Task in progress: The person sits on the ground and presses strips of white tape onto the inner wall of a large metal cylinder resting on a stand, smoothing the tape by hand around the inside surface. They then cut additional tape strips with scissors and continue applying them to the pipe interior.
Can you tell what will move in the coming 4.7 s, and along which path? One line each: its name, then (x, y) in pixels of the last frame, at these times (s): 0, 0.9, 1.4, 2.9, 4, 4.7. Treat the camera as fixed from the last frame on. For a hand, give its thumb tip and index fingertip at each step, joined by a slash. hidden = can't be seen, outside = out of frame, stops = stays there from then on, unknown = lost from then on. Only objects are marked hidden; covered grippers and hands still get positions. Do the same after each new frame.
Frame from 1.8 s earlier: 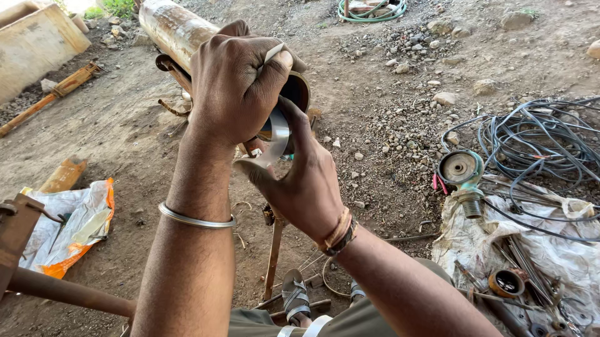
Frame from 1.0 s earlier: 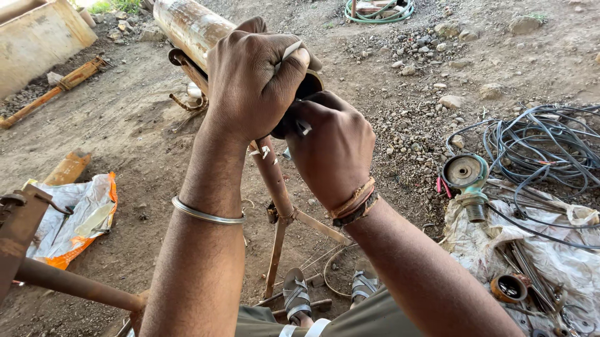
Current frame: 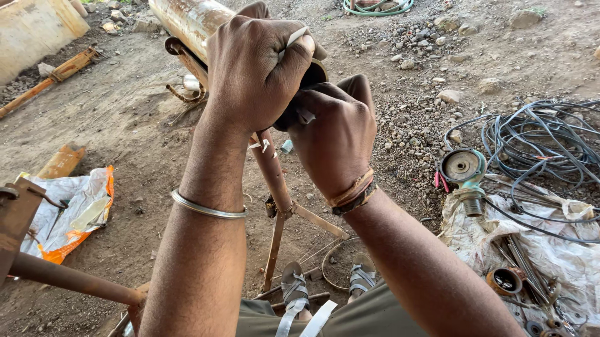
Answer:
white tape strip: (296, 36) (297, 35) (300, 34) (263, 178) (275, 211) (271, 206)
white tape strip: (306, 115) (306, 116) (303, 110) (347, 179) (341, 232) (335, 250)
left hand: (310, 33)/(318, 51) (309, 32)/(319, 50) (312, 33)/(316, 54) (301, 177)/(305, 177) (309, 207)/(315, 204) (309, 209)/(318, 205)
right hand: (288, 111)/(292, 109) (287, 111)/(294, 106) (288, 108)/(299, 103) (377, 196)/(372, 182) (332, 217)/(331, 202) (332, 224)/(324, 212)

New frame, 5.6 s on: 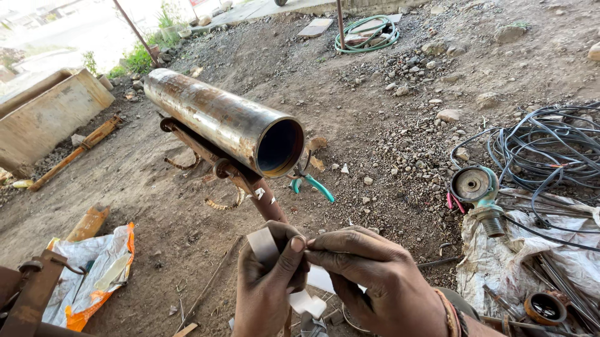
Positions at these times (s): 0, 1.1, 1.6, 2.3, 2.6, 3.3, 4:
white tape strip: (263, 246) (242, 104) (234, 111) (236, 111) (236, 110) (230, 110) (224, 129)
white tape strip: (317, 283) hidden hidden hidden hidden hidden (282, 212)
left hand: (295, 239)/(300, 241) (261, 90)/(266, 108) (254, 96)/(261, 110) (256, 95)/(263, 109) (254, 95)/(263, 109) (250, 95)/(259, 109) (241, 101)/(245, 121)
right hand: (331, 274)/(305, 253) (256, 190)/(260, 169) (261, 200)/(255, 175) (257, 197)/(247, 168) (262, 186)/(249, 169) (260, 188)/(246, 171) (300, 212)/(296, 199)

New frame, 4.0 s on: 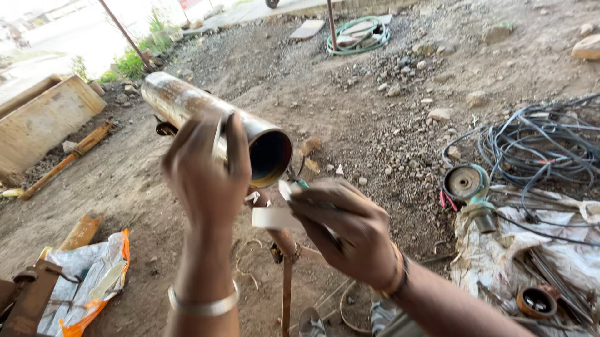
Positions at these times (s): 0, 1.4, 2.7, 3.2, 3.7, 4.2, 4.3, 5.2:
white tape strip: (217, 136) (290, 272) (277, 259) (217, 213) (244, 88) (235, 97) (233, 98) (228, 112)
white tape strip: (277, 216) hidden (321, 300) (301, 269) hidden hidden hidden hidden
left hand: (233, 108)/(238, 128) (318, 279)/(319, 277) (314, 261)/(316, 261) (253, 205)/(260, 215) (259, 90)/(253, 106) (253, 91)/(246, 113) (253, 93)/(246, 113) (250, 102)/(243, 118)
right hand: (295, 216)/(290, 203) (326, 299)/(327, 267) (334, 295)/(322, 273) (310, 233)/(290, 209) (263, 197)/(262, 177) (249, 204)/(252, 178) (245, 202)/(248, 178) (257, 208)/(246, 194)

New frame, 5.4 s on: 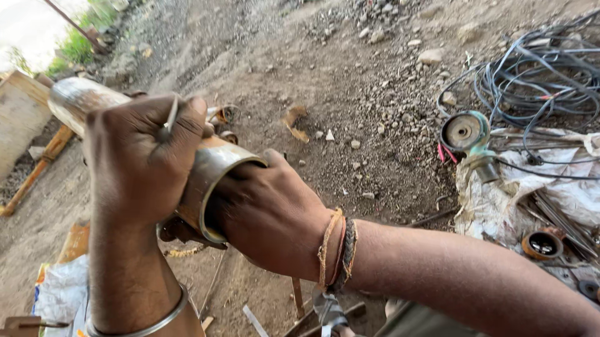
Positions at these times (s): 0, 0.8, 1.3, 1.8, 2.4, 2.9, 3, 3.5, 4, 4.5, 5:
white tape strip: (171, 117) (157, 108) (155, 107) (159, 111) (166, 117) (176, 120) (179, 119) (187, 121) (178, 122) stops
white tape strip: hidden hidden hidden hidden (234, 197) (255, 220) (256, 226) (250, 195) (244, 190) (238, 196) (255, 224)
left hand: (197, 101)/(199, 130) (192, 92)/(199, 120) (191, 91)/(196, 116) (193, 94)/(198, 119) (196, 96)/(200, 124) (204, 98)/(199, 135) (207, 99)/(198, 139) (212, 101)/(206, 135) (206, 99)/(203, 133) (207, 97)/(195, 143) (209, 100)/(196, 139)
right hand: (242, 231)/(232, 220) (228, 225)/(209, 197) (232, 226)/(209, 195) (223, 224)/(203, 202) (233, 261)/(238, 203) (257, 244)/(244, 186) (249, 237)/(237, 192) (257, 226)/(252, 205) (252, 219)/(248, 204) (253, 216)/(244, 203) (242, 227)/(238, 205)

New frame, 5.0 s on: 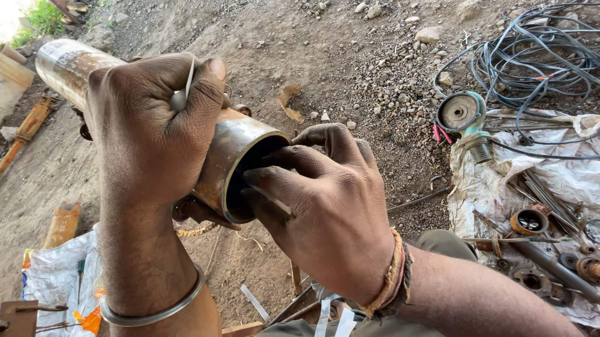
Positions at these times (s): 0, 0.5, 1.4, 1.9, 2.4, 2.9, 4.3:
white tape strip: (270, 199) (272, 185) (256, 174) (255, 170) (254, 161) (255, 173) (266, 183)
left hand: (221, 64)/(205, 110) (225, 60)/(206, 111) (223, 61)/(210, 105) (220, 62)/(206, 107) (219, 54)/(200, 111) (221, 60)/(215, 101) (221, 59)/(218, 91)
right hand: (256, 203)/(252, 180) (268, 205)/(262, 163) (264, 193)/(260, 179) (263, 193)/(260, 180) (258, 193)/(259, 170) (264, 188)/(260, 182) (252, 179)/(244, 167)

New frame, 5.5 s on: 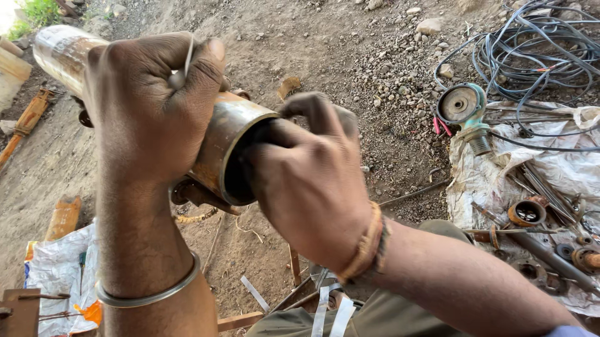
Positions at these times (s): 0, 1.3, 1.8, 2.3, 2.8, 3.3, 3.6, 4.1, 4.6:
white tape strip: (184, 67) (206, 63) (212, 59) (204, 61) (189, 65) (198, 64) (198, 64) (196, 66) (192, 65)
left hand: (212, 43)/(202, 89) (230, 46)/(218, 87) (235, 40)/(220, 88) (231, 41)/(216, 87) (225, 38)/(213, 87) (225, 35)/(208, 88) (224, 39)/(214, 86) (226, 37)/(213, 83) (225, 38)/(207, 86)
right hand: (260, 173)/(258, 162) (259, 177)/(269, 151) (297, 168)/(282, 155) (277, 171)/(270, 158) (248, 164)/(253, 159) (281, 175)/(266, 158) (297, 215)/(252, 171) (280, 210)/(253, 165) (274, 211)/(238, 157)

